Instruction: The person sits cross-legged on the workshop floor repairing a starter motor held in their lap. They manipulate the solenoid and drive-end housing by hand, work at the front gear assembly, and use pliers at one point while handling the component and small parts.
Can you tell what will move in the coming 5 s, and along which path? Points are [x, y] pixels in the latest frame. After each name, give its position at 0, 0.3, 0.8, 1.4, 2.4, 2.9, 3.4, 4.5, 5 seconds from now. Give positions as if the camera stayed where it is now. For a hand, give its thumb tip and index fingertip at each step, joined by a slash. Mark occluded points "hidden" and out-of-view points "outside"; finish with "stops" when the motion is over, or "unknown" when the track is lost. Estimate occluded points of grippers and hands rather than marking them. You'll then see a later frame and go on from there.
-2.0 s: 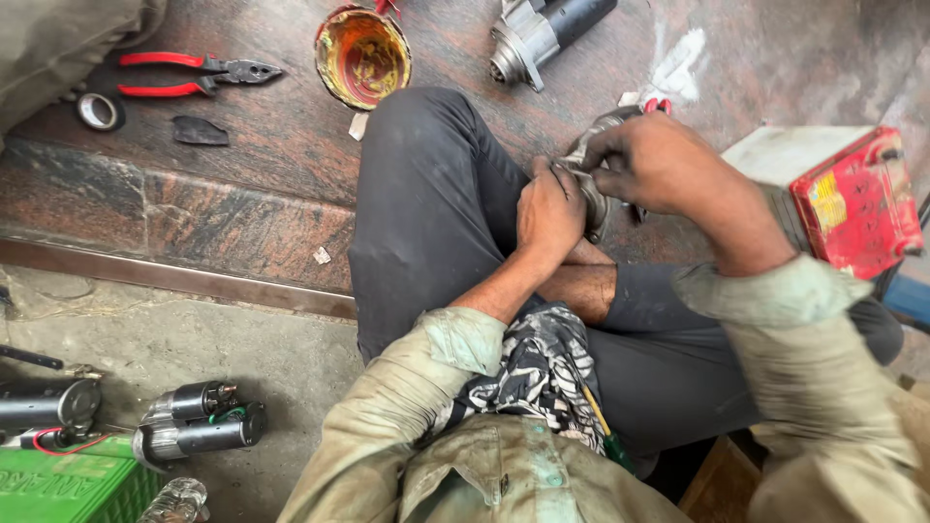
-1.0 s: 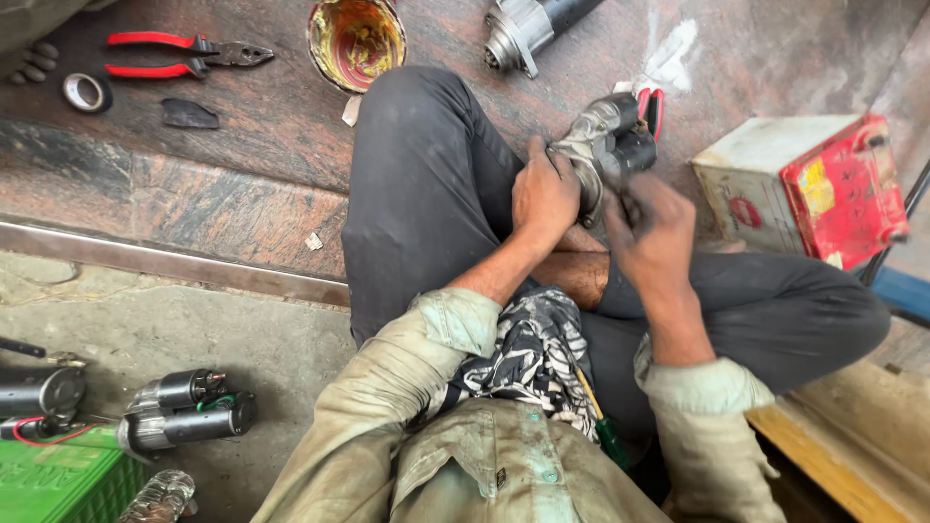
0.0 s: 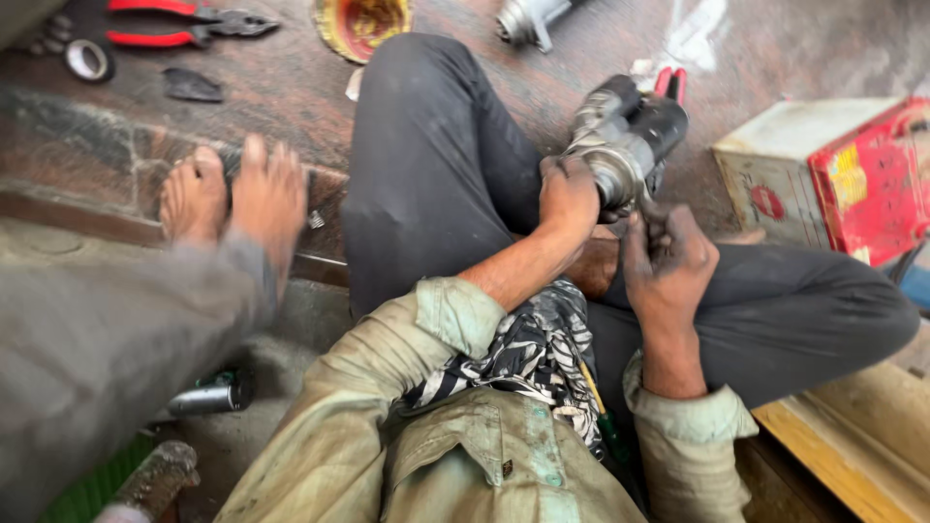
silver and black starter motor: [622, 141] [620, 153] [622, 150] [659, 163] [652, 172] [647, 172] [649, 171] [646, 173] [633, 177]
thin flat metal blade: [645, 203] [651, 205] [669, 190] [690, 171] [670, 203] [658, 181] [651, 197] [671, 187] [649, 160]
left hand: [569, 160]/[572, 164] [571, 180]/[581, 178] [583, 159]/[573, 158] [620, 226]/[648, 126] [634, 224]/[640, 142] [636, 219]/[641, 132] [631, 208]/[645, 127] [626, 221]/[643, 134] [619, 221]/[640, 138]
right hand: [635, 214]/[645, 215] [641, 215]/[649, 216] [660, 194]/[673, 201] [685, 179]/[699, 182] [666, 222]/[685, 206] [657, 211]/[669, 192] [654, 210]/[661, 200] [675, 204]/[689, 180] [656, 189]/[660, 159]

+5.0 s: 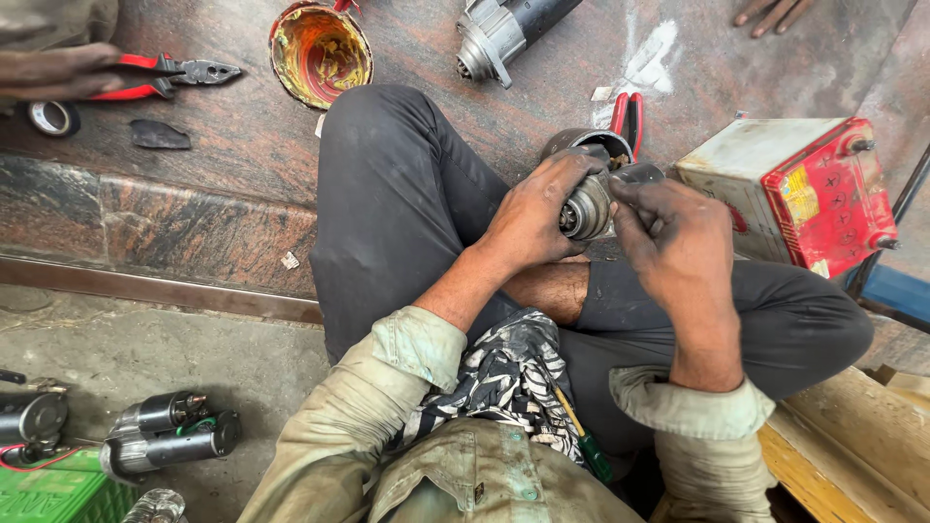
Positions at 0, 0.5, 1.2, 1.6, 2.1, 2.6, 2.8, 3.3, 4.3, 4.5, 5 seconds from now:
silver and black starter motor: [596, 200] [602, 201] [600, 195] [596, 194] [603, 198] [615, 196] [611, 192] [613, 187] [634, 217] [615, 211] [629, 227]
thin flat metal blade: [607, 186] [611, 193] [601, 220] [603, 239] [597, 221] [624, 206] [618, 218] [622, 205] [679, 234] [680, 232] [684, 220]
left hand: [586, 243]/[600, 163] [582, 251]/[602, 163] [581, 245]/[590, 162] [554, 251]/[554, 156] [572, 268]/[566, 165] [597, 250]/[579, 170] [602, 242]/[575, 158] [606, 231]/[577, 163] [633, 257]/[622, 186] [617, 247]/[606, 174] [615, 239]/[637, 184]
right hand: [617, 214]/[618, 184] [619, 219]/[617, 193] [607, 236]/[610, 218] [613, 272]/[623, 266] [608, 242]/[617, 227] [619, 250]/[643, 225] [616, 236]/[626, 228] [614, 220]/[620, 222] [675, 252]/[691, 235] [679, 252]/[696, 231] [670, 241]/[697, 215]

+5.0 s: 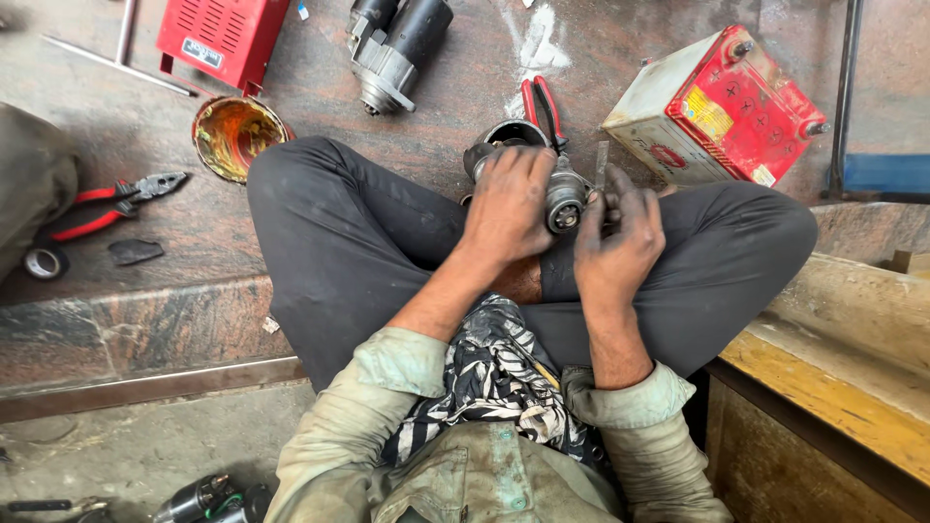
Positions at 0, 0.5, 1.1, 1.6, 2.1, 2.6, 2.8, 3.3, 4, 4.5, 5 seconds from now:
silver and black starter motor: [561, 196] [550, 188] [551, 171] [565, 169] [567, 169] [569, 168] [571, 169] [570, 169] [578, 173] stops
thin flat metal blade: [600, 171] [605, 170] [598, 161] [605, 148] [596, 176] [610, 143] [597, 169] [610, 147] [618, 157] [629, 164] [614, 158]
left hand: [555, 212]/[550, 154] [564, 215]/[541, 154] [565, 204]/[537, 137] [576, 202]/[566, 134] [575, 205]/[558, 134] [573, 203]/[562, 135] [573, 206]/[562, 135] [575, 206]/[562, 130] [591, 207]/[571, 136] stops
right hand: [597, 196]/[609, 163] [603, 190]/[614, 168] [598, 185]/[610, 162] [606, 176]/[612, 152] [604, 180]/[608, 159] [607, 178]/[612, 174] [602, 182]/[604, 178] [607, 174]/[618, 175] [622, 176]/[645, 144] [622, 181]/[641, 150] [617, 185]/[625, 158]

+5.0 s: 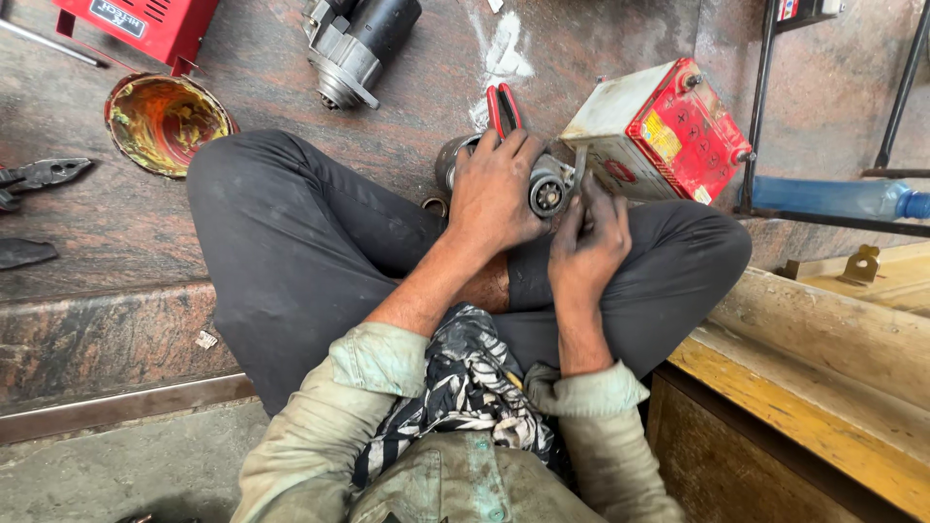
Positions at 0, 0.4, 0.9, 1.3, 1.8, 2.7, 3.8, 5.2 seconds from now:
silver and black starter motor: [545, 186] [546, 184] [535, 200] [531, 202] [533, 197] [532, 202] [542, 176] [524, 149]
thin flat metal blade: [578, 174] [588, 169] [570, 184] [566, 179] [558, 179] [562, 193] [569, 181] [554, 163]
left hand: [555, 216]/[538, 151] [545, 222]/[539, 148] [531, 234]/[533, 163] [516, 238]/[527, 166] [523, 228]/[534, 157] [519, 241]/[552, 152] [533, 219]/[556, 151] [508, 196]/[504, 96]
right hand: [580, 200]/[588, 174] [589, 194]/[604, 169] [575, 204]/[578, 191] [564, 208]/[572, 187] [565, 210]/[568, 189] [558, 221]/[562, 213] [555, 211]/[574, 195] [551, 194]/[550, 172]

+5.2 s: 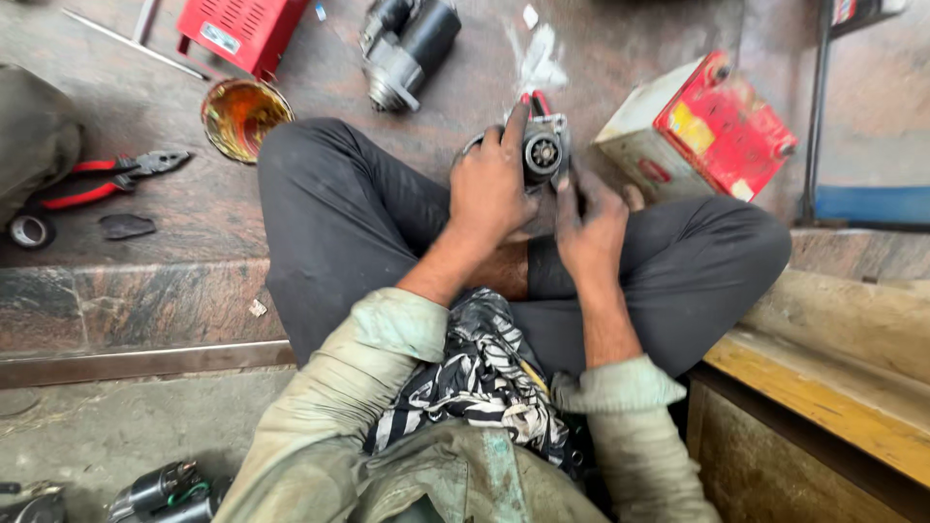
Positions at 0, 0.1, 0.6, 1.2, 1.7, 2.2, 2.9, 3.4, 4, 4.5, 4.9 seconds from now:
thin flat metal blade: [565, 160] [563, 165] [560, 183] [555, 179] [558, 179] [568, 159] [565, 170] [565, 179] [567, 169] [543, 217] [572, 213]
left hand: [527, 195]/[519, 100] [516, 199]/[520, 104] [517, 205]/[519, 115] [545, 174]/[519, 99] [539, 182]/[520, 101] [535, 184]/[524, 107] [540, 178]/[522, 109] [542, 178]/[528, 109] [544, 183]/[518, 105] [539, 189]/[523, 112] [540, 169]/[517, 105]
right hand: [562, 188]/[563, 169] [562, 190]/[563, 168] [555, 209]/[560, 189] [556, 192]/[557, 174] [560, 189]/[567, 170] [571, 182]/[573, 158] [563, 188]/[566, 171] [565, 191]/[572, 167] [559, 193]/[553, 189] [543, 209]/[540, 205] [570, 230]/[571, 219]

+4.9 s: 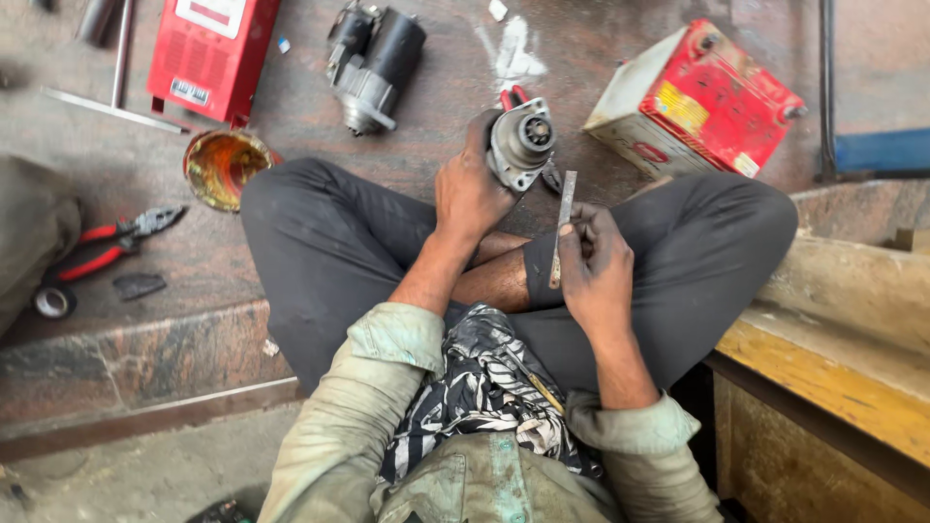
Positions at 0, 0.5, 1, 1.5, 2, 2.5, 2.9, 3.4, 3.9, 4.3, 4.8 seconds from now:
silver and black starter motor: [519, 142] [553, 164] [562, 161] [559, 160] [564, 164] [560, 159] [557, 161] [556, 153] [557, 166] [558, 168] [546, 168]
thin flat metal blade: [564, 211] [539, 173] [535, 174] [533, 175] [536, 189] [536, 168] [538, 183] [546, 174] [550, 181] [553, 185] [554, 171]
left hand: [526, 169]/[493, 108] [540, 191]/[553, 126] [539, 188]/[545, 136] [534, 183]/[551, 131] [532, 184]/[549, 136] [531, 184]/[550, 134] [528, 178]/[549, 129] [527, 169]/[545, 129] [530, 170]/[540, 145] [527, 174]/[530, 153] [513, 167]/[533, 155]
right hand: [563, 229]/[563, 217] [549, 206]/[549, 169] [548, 201]/[545, 171] [544, 202]/[540, 175] [547, 210]/[544, 183] [549, 206]/[546, 181] [548, 209]/[544, 177] [553, 207]/[545, 168] [563, 220]/[554, 183] [570, 216]/[560, 192] [567, 205]/[557, 180]

